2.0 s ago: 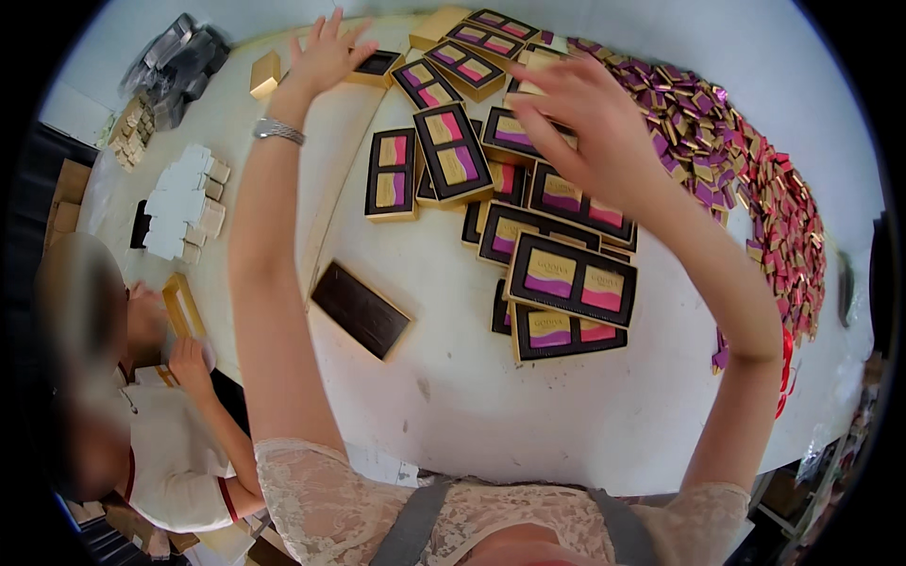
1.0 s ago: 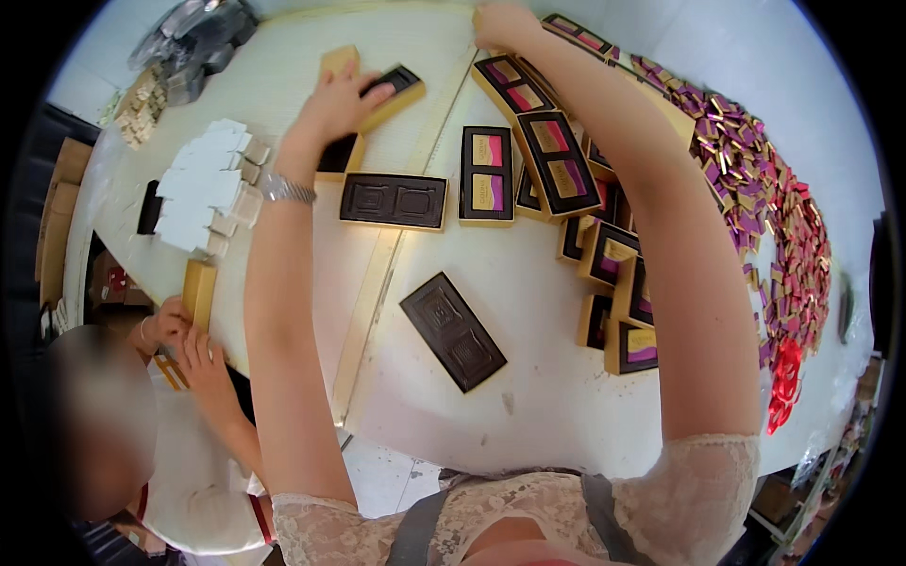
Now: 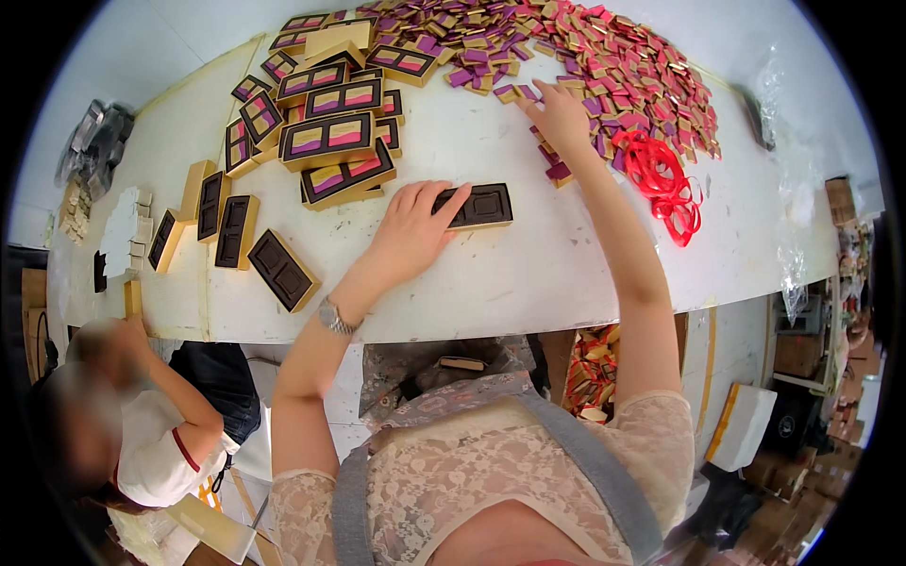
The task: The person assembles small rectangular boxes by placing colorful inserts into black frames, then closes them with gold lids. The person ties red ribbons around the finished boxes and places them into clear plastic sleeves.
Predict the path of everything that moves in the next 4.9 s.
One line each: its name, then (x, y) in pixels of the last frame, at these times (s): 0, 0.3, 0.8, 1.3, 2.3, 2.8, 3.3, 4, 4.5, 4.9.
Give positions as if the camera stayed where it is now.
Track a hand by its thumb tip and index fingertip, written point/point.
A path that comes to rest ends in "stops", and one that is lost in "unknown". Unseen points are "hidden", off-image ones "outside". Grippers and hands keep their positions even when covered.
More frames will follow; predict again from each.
gold box with black tray: (471, 207) (465, 196) (471, 192) (460, 181) (343, 202) (335, 182) stops
gold box with black tray: (283, 269) (283, 269) (283, 269) (283, 269) (313, 282) (435, 218) (461, 201) (452, 189) (456, 183) (336, 138)
purple and gold chocolate: hidden (486, 144) (449, 195) (440, 184) (327, 205) (316, 184) stops
pink and gold chocolate: hidden hidden hidden hidden (365, 197) (350, 177) stops
purple and gold chocolate: hidden hidden hidden hidden hidden hidden (446, 210) (434, 189) (436, 181) (319, 138)
pink and gold chocolate: hidden hidden hidden hidden (538, 97) (538, 97) (538, 97) (476, 169) (471, 181) (351, 134)
left hand: (447, 234)/(467, 189) (448, 226)/(429, 155) (449, 222)/(465, 184) (441, 211)/(452, 173) (346, 324)/(325, 264) (426, 245)/(440, 200) (459, 226)/(442, 167) (435, 219)/(439, 171) (391, 181)/(365, 137) (245, 254)/(216, 234)
right hand: (529, 92)/(536, 86) (495, 143)/(486, 131) (508, 142)/(508, 143) (535, 122)/(526, 105) (370, 225)/(363, 203) (510, 122)/(520, 106) (445, 217)/(460, 204) (491, 170)/(477, 159) (481, 205)/(467, 179) (361, 160)/(350, 133)

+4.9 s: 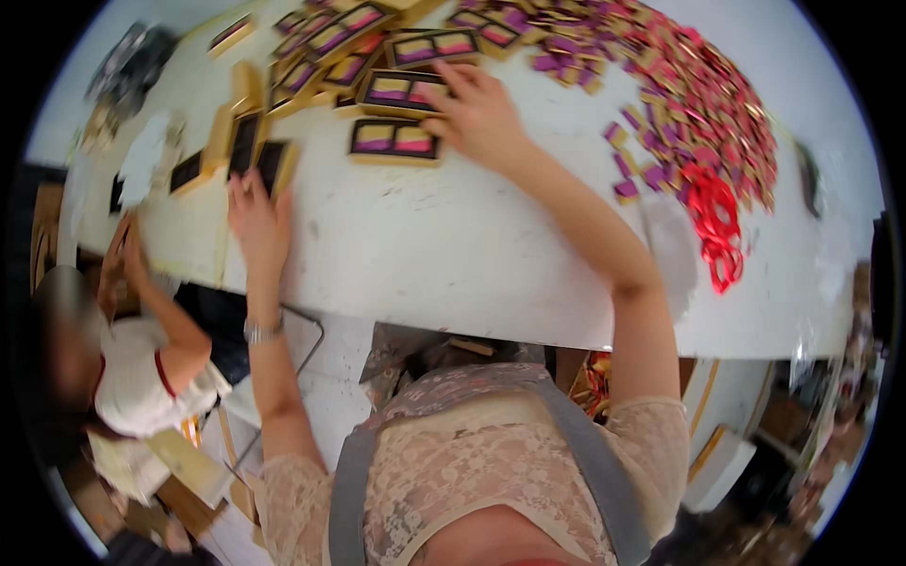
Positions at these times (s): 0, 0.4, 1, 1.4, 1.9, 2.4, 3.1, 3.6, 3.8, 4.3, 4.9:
gold box with black tray: (408, 93) (437, 69) stops
gold box with black tray: (275, 170) (501, 206) (526, 198) (522, 177) (521, 176) (518, 183) (482, 226) (475, 222) (471, 221) (426, 112) (441, 93)
gold box with black tray: (245, 143) (245, 143) (245, 143) (245, 143) (245, 143) (245, 143) (245, 143) (245, 143) (245, 143) (350, 233) (522, 203)
purple and gold chocolate: (389, 89) (418, 59) stops
pink and gold chocolate: (428, 93) (447, 83) stops
purple and gold chocolate: hidden (622, 136) (511, 184) (511, 159) (508, 170) (499, 187) (464, 238) (455, 231) (446, 224) (405, 104) (420, 84)
pink and gold chocolate: hidden hidden hidden hidden (621, 85) (586, 147) (561, 186) (497, 225) (488, 226) (477, 170) (460, 97)
left hand: (279, 195)/(252, 168) (471, 234)/(499, 183) (500, 225)/(497, 138) (496, 209)/(519, 169) (500, 204)/(517, 164) (501, 201)/(513, 164) (454, 231)/(470, 184) (459, 234)/(470, 184) (456, 221)/(465, 175) (331, 276)/(345, 247) (505, 232)/(492, 155)
right hand: (430, 123)/(425, 92) (610, 142)/(612, 128) (504, 229)/(503, 210) (653, 87)/(643, 63) (624, 91)/(615, 79) (590, 124)/(593, 127) (569, 188)/(560, 169) (511, 228)/(502, 209) (510, 229)/(504, 204) (419, 134)/(426, 108) (520, 218)/(516, 196)

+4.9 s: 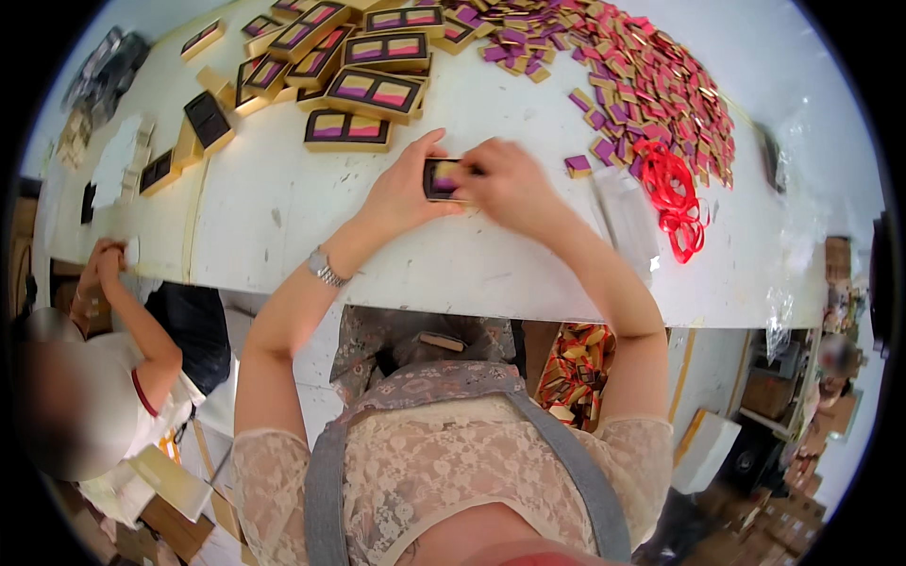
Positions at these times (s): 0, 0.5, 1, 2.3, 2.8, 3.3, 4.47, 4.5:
gold box with black tray: (464, 181) (464, 180) (465, 175) (362, 140) (367, 101) stops
gold box with black tray: (208, 120) (208, 120) (208, 120) (227, 164) (451, 203) (458, 189) (468, 180) (466, 179)
purple and gold chocolate: (446, 177) (446, 176) (446, 174) (341, 139) (348, 93) stops
pink and gold chocolate: hidden hidden (517, 110) (380, 142) (384, 103) stops
purple and gold chocolate: (578, 166) (578, 166) (578, 166) (578, 166) (564, 160) (446, 171) stops
left hand: (452, 213)/(433, 141) (450, 210)/(460, 167) (450, 202)/(459, 159) (246, 189)/(225, 151) (432, 231)/(460, 196) (447, 218)/(433, 136) (444, 203)/(470, 188) (444, 203)/(470, 188)
right hand: (464, 197)/(458, 176) (580, 53)/(576, 41) (527, 104)/(525, 94) (385, 171)/(370, 147) (570, 176)/(561, 158) (452, 183)/(444, 163) (606, 86)/(609, 82) (601, 87)/(606, 85)

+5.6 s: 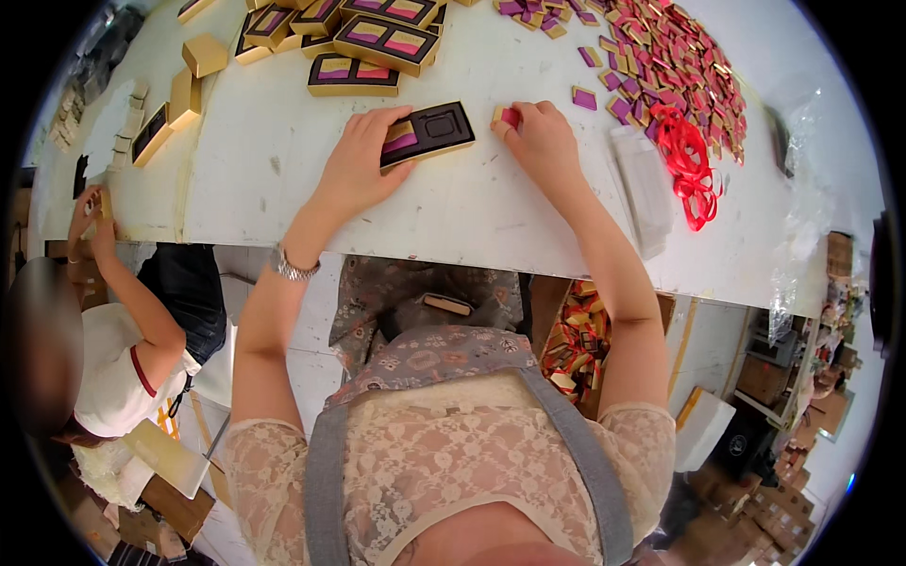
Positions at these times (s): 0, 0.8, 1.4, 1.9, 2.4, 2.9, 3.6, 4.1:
gold box with black tray: (426, 134) (429, 142) outside stops
gold box with black tray: (184, 96) (184, 96) (262, 121) (430, 159) (481, 141) (490, 134) (481, 123) (465, 131)
purple and gold chocolate: (401, 139) (387, 32) outside outside stops
pink and gold chocolate: (505, 117) (447, 142) outside stops
purple and gold chocolate: (583, 98) (583, 98) (583, 98) (583, 98) (468, 125) (466, 122) (464, 119) (447, 125)
left hand: (409, 163)/(411, 110) (408, 166)/(418, 131) (208, 137)/(233, 120) (414, 189)/(408, 132) (473, 166)/(474, 93) (467, 156)/(474, 90) (456, 147)/(475, 106) (434, 150)/(456, 108)
right hand: (500, 128)/(517, 104) (459, 168)/(445, 141) (405, 12)/outside (461, 174)/(449, 136) (488, 119)/(480, 106) (468, 166)/(461, 133) (599, 48)/(611, 52) (579, 45)/(576, 34)

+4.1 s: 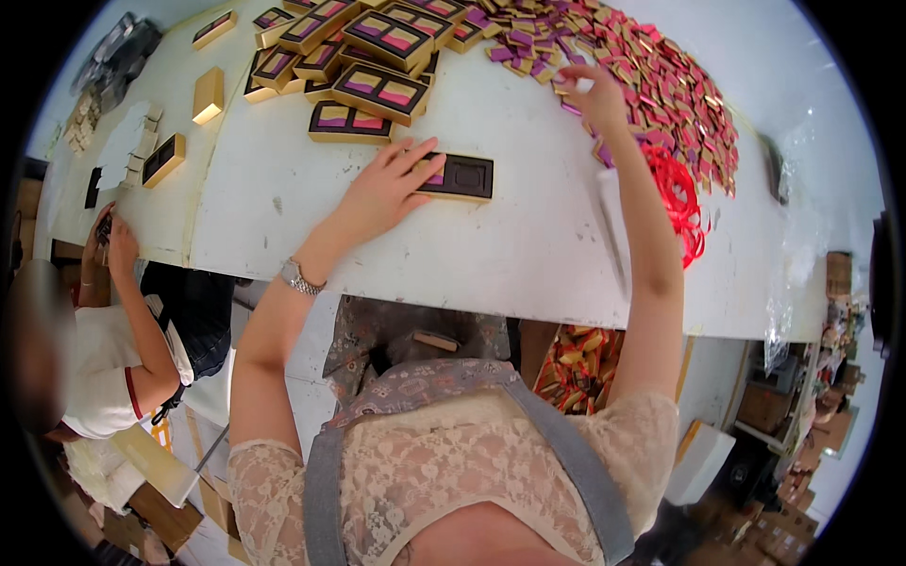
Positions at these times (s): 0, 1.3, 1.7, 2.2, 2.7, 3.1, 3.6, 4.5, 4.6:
gold box with black tray: (450, 177) (301, 184) stops
gold box with black tray: (163, 160) (152, 167) (274, 256) (483, 169) (479, 177) (475, 152) (475, 151) (403, 191) (403, 191)
purple and gold chocolate: (432, 173) (298, 194) stops
pink and gold chocolate: (578, 85) (311, 159) stops
purple and gold chocolate: hidden hidden hidden (538, 129) (469, 175) (456, 150) (457, 152) (382, 190) (382, 190)
pink and gold chocolate: hidden hidden hidden hidden hidden (603, 43) (494, 150) (423, 187) (423, 187)
stack of clear plastic sleeves: (614, 226) (614, 226) (614, 226) (614, 226) (614, 226) (614, 226) (614, 226) (502, 254) (502, 253)
left hand: (421, 196)/(441, 156) (169, 141)/(142, 136) (267, 291)/(250, 244) (463, 200)/(469, 134) (463, 204)/(481, 153) (456, 183)/(472, 143) (454, 172)/(464, 138) (464, 262)/(469, 230) (463, 258)/(462, 221)
right hand: (563, 85)/(561, 74) (410, 118)/(404, 93) (498, 213)/(495, 202) (525, 140)/(536, 127) (489, 185)/(487, 171) (595, 52)/(594, 41) (469, 179)/(485, 146) (531, 216)/(560, 202) (545, 218)/(562, 214)

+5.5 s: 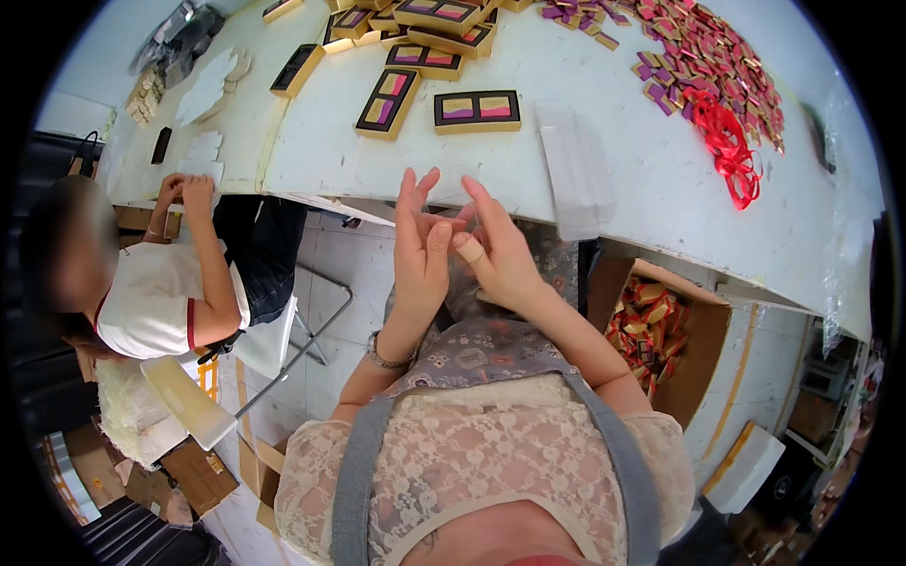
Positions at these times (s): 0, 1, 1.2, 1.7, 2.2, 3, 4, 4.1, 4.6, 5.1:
gold box with black tray: (477, 110) (477, 110) (477, 110) (458, 225) (443, 215) (484, 303) (500, 291) (504, 259) (482, 179) (460, 200)
purple and gold chocolate: (457, 109) (457, 109) (457, 109) (436, 229) (428, 189) hidden (505, 267) (501, 234) (477, 160) (453, 180)
pink and gold chocolate: (494, 106) (494, 106) (494, 106) (485, 217) (452, 230) hidden (480, 305) (486, 276) (478, 202) (464, 224)
clear plastic sleeve: (450, 233) (465, 281) (467, 244) (351, 169) (453, 234) (484, 300) (502, 289) (507, 257) (485, 177) (461, 199)
stack of clear plastic sleeves: (573, 170) (573, 170) (573, 170) (573, 170) (573, 170) (573, 170) (573, 170) (572, 169) (511, 113) (511, 113)
bunch of red ribbons: (726, 149) (726, 149) (726, 149) (726, 149) (726, 149) (726, 149) (726, 149) (726, 149) (721, 131) (610, 94)
left hand: (443, 220)/(413, 176) (451, 265)/(450, 249) (466, 260)/(445, 214) (273, 166)/(298, 136) (383, 188)/(418, 168) (485, 276)/(474, 251) (511, 265)/(519, 222) (508, 228)/(524, 198) (483, 155)/(485, 129) (452, 180)/(451, 144)
right hand: (449, 244)/(462, 190) (478, 270)/(466, 248) (474, 247)/(471, 213) (484, 231)/(462, 189) (459, 280)/(495, 159) (491, 245)/(497, 239) (566, 276)/(562, 225) (585, 222)/(598, 173) (720, 145)/(740, 149) (673, 47)/(659, 56)

